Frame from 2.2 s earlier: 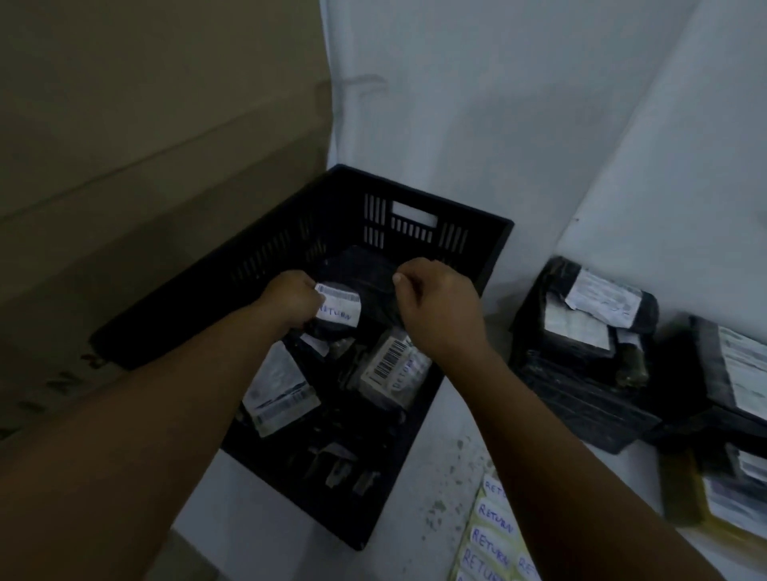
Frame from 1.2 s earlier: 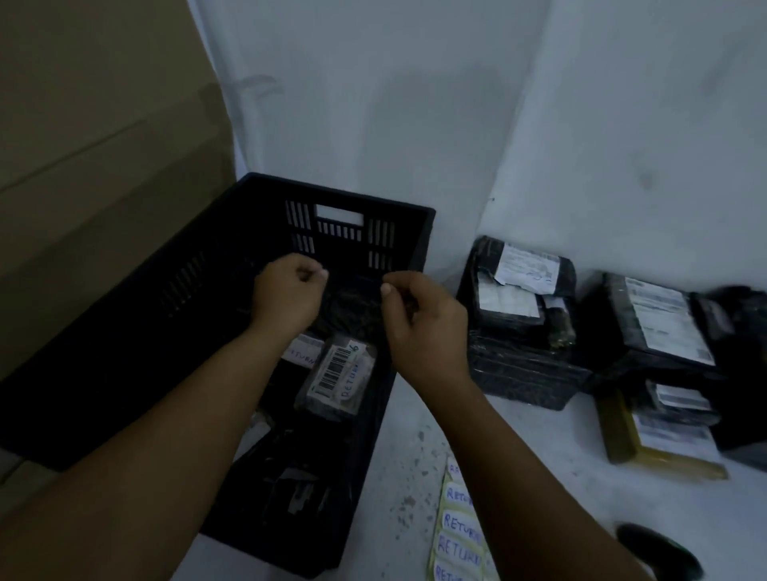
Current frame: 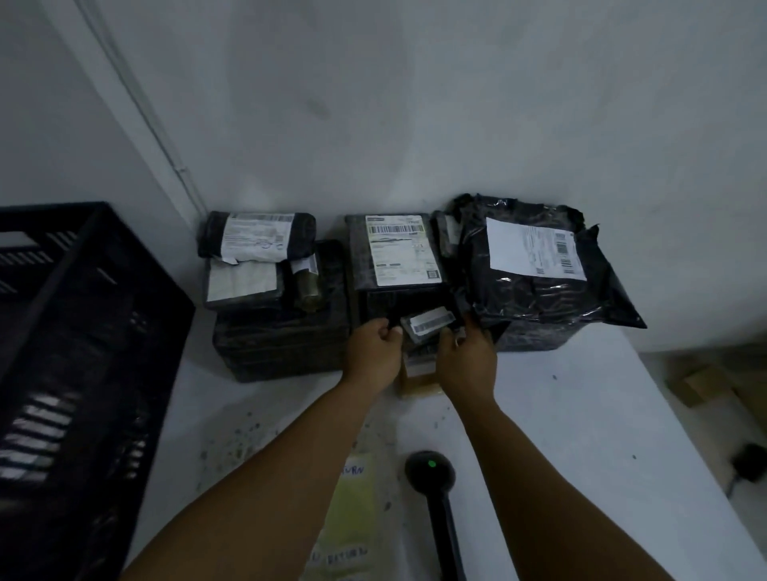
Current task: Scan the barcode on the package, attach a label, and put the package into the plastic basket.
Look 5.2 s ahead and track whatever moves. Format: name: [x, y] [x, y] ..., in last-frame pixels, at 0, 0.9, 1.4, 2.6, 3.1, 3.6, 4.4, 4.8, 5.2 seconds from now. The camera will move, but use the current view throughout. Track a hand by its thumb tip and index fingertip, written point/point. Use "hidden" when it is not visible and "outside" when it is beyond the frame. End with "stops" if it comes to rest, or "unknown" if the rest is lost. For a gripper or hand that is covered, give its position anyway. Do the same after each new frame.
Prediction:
small flat gray wrapped package: [429, 323] [333, 408] [319, 422] [306, 416] [306, 417] [304, 418] [302, 422] [310, 427] [310, 422]
black barcode scanner: [434, 491] [434, 487] [416, 488] [357, 487] [358, 486] [361, 483] [415, 469] [440, 468] [438, 466]
left hand: [396, 326]/[388, 319] [306, 418]/[294, 395] [293, 438]/[285, 418] [286, 437]/[271, 412] [283, 442]/[272, 414] [286, 439]/[271, 417] [281, 438]/[268, 428] [288, 440]/[281, 432] [283, 433]/[270, 424]
right hand: [448, 331]/[458, 312] [411, 504]/[467, 480] [399, 512]/[408, 531] [330, 544]/[346, 563] [333, 547]/[351, 569] [333, 547]/[347, 563] [397, 521]/[415, 507] [426, 505]/[444, 499] [420, 503]/[449, 492]

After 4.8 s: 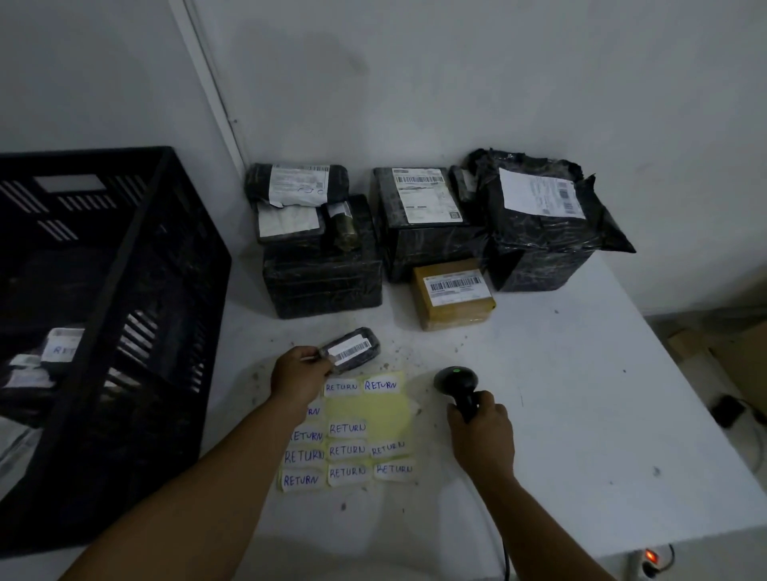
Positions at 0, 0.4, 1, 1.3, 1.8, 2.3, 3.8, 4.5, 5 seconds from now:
small flat gray wrapped package: [349, 350] [347, 348] [347, 351] [347, 351] [347, 351] [347, 351] [344, 351] [315, 304] [36, 258]
white RETURN sticker: [389, 448] [389, 448] [389, 448] [389, 448] [386, 452] [379, 406] [343, 351] [315, 302] [33, 258]
left hand: [331, 358]/[325, 353] [326, 354]/[312, 350] [367, 442]/[371, 419] [384, 468]/[376, 421] [386, 469]/[374, 422] [380, 439]/[355, 397] [339, 355]/[331, 352] [291, 298]/[280, 285] outside
right hand: [454, 404]/[468, 402] [449, 404]/[471, 398] [405, 440]/[403, 427] [408, 444]/[408, 444] [406, 446]/[407, 453] [391, 409]/[391, 405] [361, 331]/[361, 334] [336, 290]/[345, 276] [91, 231]/[116, 196]

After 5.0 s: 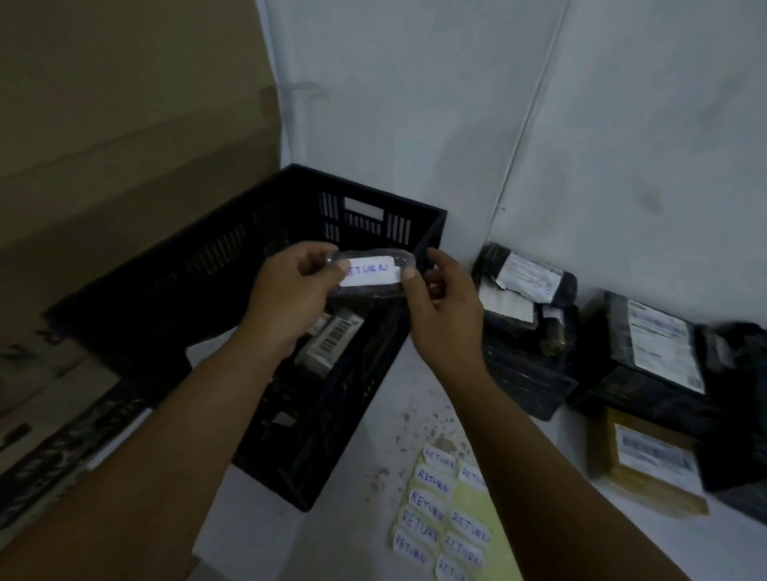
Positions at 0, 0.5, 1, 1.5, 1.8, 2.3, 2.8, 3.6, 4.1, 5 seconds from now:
small flat gray wrapped package: [372, 272] [282, 316] [284, 344] stops
brown cardboard box: [650, 461] [650, 461] [650, 461] [650, 461] [650, 461] [650, 461] [633, 455] [509, 422] [508, 422] [506, 428]
black barcode scanner: outside outside outside outside outside outside outside outside [612, 568] [547, 504]
white RETURN sticker: [370, 271] [281, 314] [282, 345] stops
left hand: [346, 263]/[343, 253] [268, 320]/[265, 323] [264, 361]/[256, 363] [345, 265]/[345, 261] [470, 302]/[469, 304] [586, 443]/[592, 446] [612, 457]/[611, 440] [483, 429]/[477, 410] [482, 429]/[477, 417] [481, 441]/[468, 427]
right hand: [413, 269]/[431, 248] [333, 261]/[345, 245] [333, 265]/[345, 248] [394, 282]/[394, 274] [516, 347]/[513, 343] [686, 475]/[689, 467] [653, 477]/[668, 485] [525, 454]/[536, 447] [603, 544]/[670, 552] [528, 530]/[535, 547]

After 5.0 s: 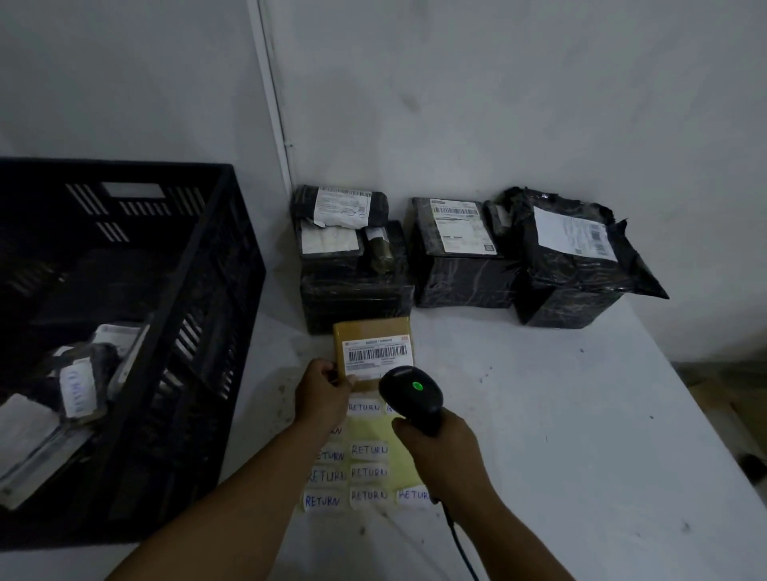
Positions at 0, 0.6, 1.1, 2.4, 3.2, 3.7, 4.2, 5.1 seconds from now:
black barcode scanner: [413, 398] [415, 399] [421, 406] [420, 411] [424, 407] [475, 411] [475, 412] [480, 417]
left hand: [354, 374]/[339, 369] [351, 378]/[333, 366] [353, 381]/[335, 370] [354, 382]/[338, 375] [352, 376]/[349, 367] [349, 359]/[348, 368] [341, 358]/[329, 360] [363, 441]/[365, 401]
right hand: [400, 428]/[409, 438] [402, 428]/[414, 445] [406, 434]/[418, 453] [405, 438]/[419, 456] [411, 433]/[421, 447] [468, 427]/[483, 428] [463, 413]/[503, 396] [390, 405]/[390, 411]

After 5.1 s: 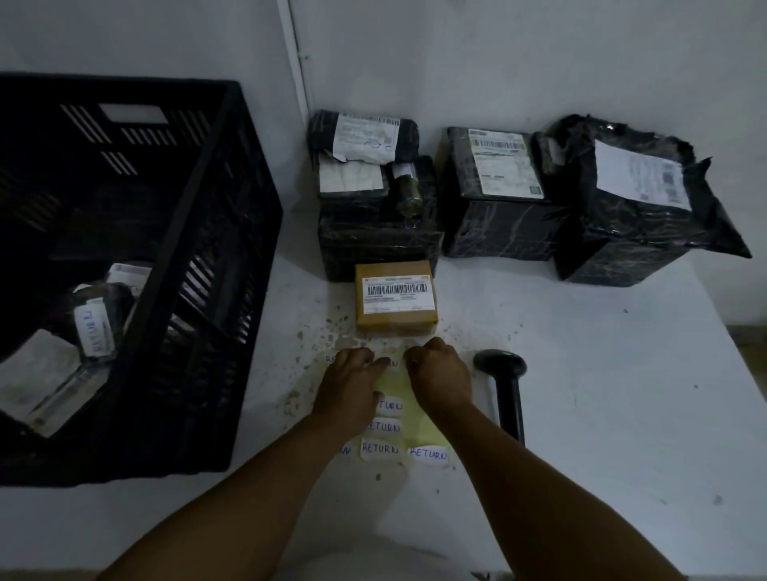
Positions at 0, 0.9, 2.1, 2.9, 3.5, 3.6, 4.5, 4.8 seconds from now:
brown cardboard box: [397, 297] [397, 297] [397, 297] [395, 290] [396, 292] [396, 293] [101, 129] outside
white RETURN sticker: [411, 358] [437, 357] [396, 323] [394, 305] [396, 306] [396, 307] [120, 162] [14, 214]
left hand: [381, 392]/[385, 353] [381, 392]/[388, 355] [385, 317]/[388, 312] [383, 295]/[372, 280] [382, 301]/[371, 281] [378, 302]/[366, 286] [45, 152]/outside outside
right hand: [410, 359]/[410, 364] [451, 359]/[446, 353] [406, 320]/[413, 289] [409, 296]/[423, 280] [417, 297]/[429, 288] [422, 298]/[432, 291] [152, 132]/[176, 108] [17, 178]/[31, 163]

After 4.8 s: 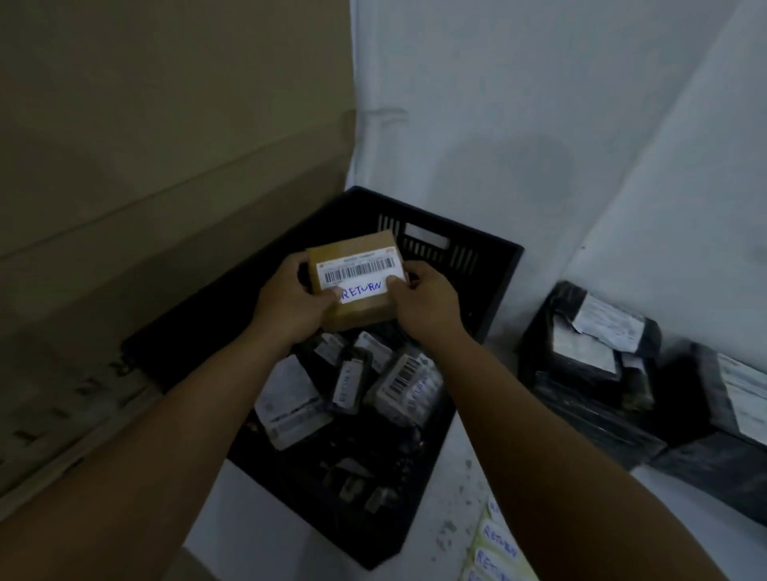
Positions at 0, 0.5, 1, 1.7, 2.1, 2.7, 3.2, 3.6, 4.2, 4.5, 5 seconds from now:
brown cardboard box: [357, 279] [310, 324] [319, 318] [344, 333] stops
black roll-shaped package with white label: [606, 321] [606, 321] [606, 321] [606, 321] [606, 318] [628, 312] [617, 465] [615, 522] [591, 508] [595, 512] [593, 518]
white RETURN sticker: [362, 289] [325, 335] [325, 327] [326, 330] [326, 330] [326, 330] hidden hidden hidden hidden hidden
left hand: [342, 287]/[313, 255] [314, 343]/[300, 322] [313, 330]/[304, 319] [550, 330]/[547, 332] [593, 301]/[569, 318] [619, 297]/[590, 284] [595, 454]/[578, 435] [594, 516]/[574, 490] [567, 506]/[555, 469] [566, 509]/[560, 447] [558, 515]/[560, 464]
right hand: [393, 276]/[396, 265] [337, 312]/[340, 308] [350, 285]/[357, 293] [637, 394]/[629, 391] [637, 404]/[651, 392] [642, 408]/[656, 395] [753, 579]/outside outside outside outside outside

